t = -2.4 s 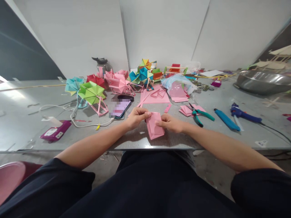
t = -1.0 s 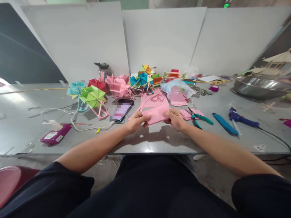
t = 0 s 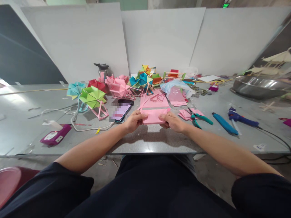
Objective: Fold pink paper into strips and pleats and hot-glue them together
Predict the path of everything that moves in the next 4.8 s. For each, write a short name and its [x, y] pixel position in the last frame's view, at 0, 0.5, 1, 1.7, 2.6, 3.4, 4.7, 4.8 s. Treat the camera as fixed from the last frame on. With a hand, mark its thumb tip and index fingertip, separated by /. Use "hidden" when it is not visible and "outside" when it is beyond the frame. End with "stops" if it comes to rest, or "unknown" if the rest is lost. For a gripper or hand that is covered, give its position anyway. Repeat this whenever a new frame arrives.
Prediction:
pleated pink paper stack: [154, 116] [154, 112] [149, 112] [147, 112] [148, 110] [149, 112] [153, 117] [153, 117]
left hand: [150, 116]/[142, 121] [152, 116]/[148, 121] [146, 112]/[142, 118] [148, 112]/[145, 112] [150, 113]/[149, 113] [152, 118]/[148, 108] [153, 115]/[153, 114] [153, 115]/[152, 116]
right hand: [157, 115]/[168, 125] [158, 113]/[165, 124] [156, 114]/[161, 120] [153, 120]/[156, 126] [154, 116]/[160, 122] [159, 111]/[160, 111] [162, 118]/[162, 119] [161, 118]/[162, 119]

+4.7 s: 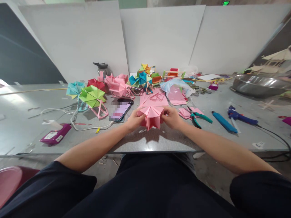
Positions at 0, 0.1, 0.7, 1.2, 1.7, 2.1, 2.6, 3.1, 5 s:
pleated pink paper stack: [152, 116] [152, 116] [153, 116] [152, 121] [153, 121] [153, 120] [150, 116] [147, 119] [146, 114]
left hand: [153, 114]/[152, 113] [153, 114]/[152, 115] [151, 116]/[154, 113] [153, 118]/[156, 119] [159, 128]/[159, 113] [160, 125]/[158, 112] [158, 121]/[154, 107] [149, 123]/[156, 114] [144, 109]/[152, 110]
right hand: [161, 117]/[161, 118] [161, 117]/[162, 118] [159, 115]/[158, 112] [159, 116]/[156, 115] [157, 120]/[158, 116] [153, 120]/[154, 112] [152, 119]/[157, 111] [149, 127]/[144, 121] [236, 116]/[236, 116]

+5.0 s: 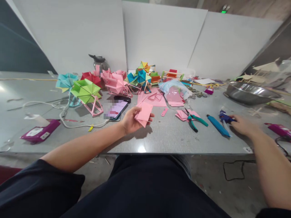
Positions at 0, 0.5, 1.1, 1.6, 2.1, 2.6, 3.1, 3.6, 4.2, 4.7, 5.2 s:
blue hot glue gun: [228, 118] [211, 89] [170, 106] [165, 113] [163, 117] [166, 112] [163, 116] [165, 114] [169, 110] stops
left hand: [142, 108]/[151, 110] [141, 105]/[150, 107] [139, 104]/[147, 107] [141, 104]/[147, 108] [141, 106]/[147, 110] [142, 106]/[148, 110] [140, 106]/[145, 109] [140, 106]/[147, 109] [139, 105]/[148, 109] [141, 107]/[149, 109] [137, 104]/[144, 106]
right hand: [228, 120]/[229, 120] [204, 94]/[201, 95] [170, 110]/[164, 115] [168, 115]/[161, 124] [164, 119]/[162, 126] [164, 113]/[165, 121] [162, 121]/[156, 122] [162, 117]/[165, 123] [167, 114]/[160, 116] [166, 112]/[164, 118] [165, 112]/[166, 118]

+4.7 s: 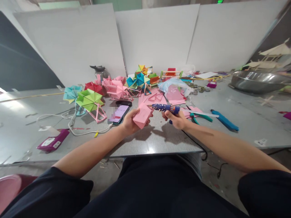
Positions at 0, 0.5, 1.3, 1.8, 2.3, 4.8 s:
blue hot glue gun: [167, 109] [167, 109] [162, 119] [160, 123] [159, 122] hidden
left hand: [140, 109]/[149, 110] [137, 107]/[144, 108] [136, 106]/[141, 108] [136, 105]/[141, 109] [138, 107]/[142, 109] [142, 109]/[145, 108]
right hand: [165, 112]/[165, 118] [164, 112]/[167, 118] [156, 125]/[164, 127] [156, 130]/[161, 130] [156, 127]/[160, 129] [191, 114]/[190, 112]

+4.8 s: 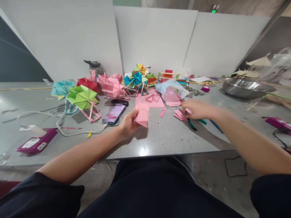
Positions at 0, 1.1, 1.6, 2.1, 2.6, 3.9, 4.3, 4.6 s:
small folded pink paper piece: [183, 113] [168, 104] [152, 122] [154, 122] [154, 123] [152, 113] stops
left hand: [139, 109]/[143, 109] [137, 108]/[141, 107] [135, 107]/[143, 109] stops
right hand: [187, 116]/[186, 114] [168, 103]/[172, 97] [150, 116]/[150, 115] [155, 119]/[148, 115] [153, 120]/[152, 119] [150, 120]/[153, 110] [149, 122]/[152, 111] [149, 124]/[150, 111]

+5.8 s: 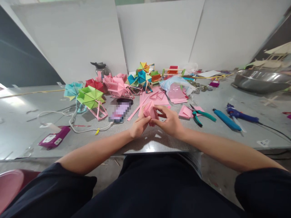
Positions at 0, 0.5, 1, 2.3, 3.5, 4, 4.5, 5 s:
pleated pink paper stack: [149, 111] [146, 112] [147, 116] [153, 119] [157, 118] [151, 113] stops
left hand: [153, 116]/[155, 114] [142, 106]/[147, 105] [143, 107]/[149, 107] [156, 123]/[155, 108] [154, 121]/[152, 122] [151, 109]/[146, 116] [154, 113]/[148, 116] [151, 113]/[146, 115]
right hand: [149, 121]/[150, 109] [155, 119]/[148, 113] [152, 125]/[146, 116] [152, 119]/[156, 120] [155, 119]/[158, 117] [151, 117]/[157, 124] [152, 119]/[158, 123] [158, 112]/[161, 120]

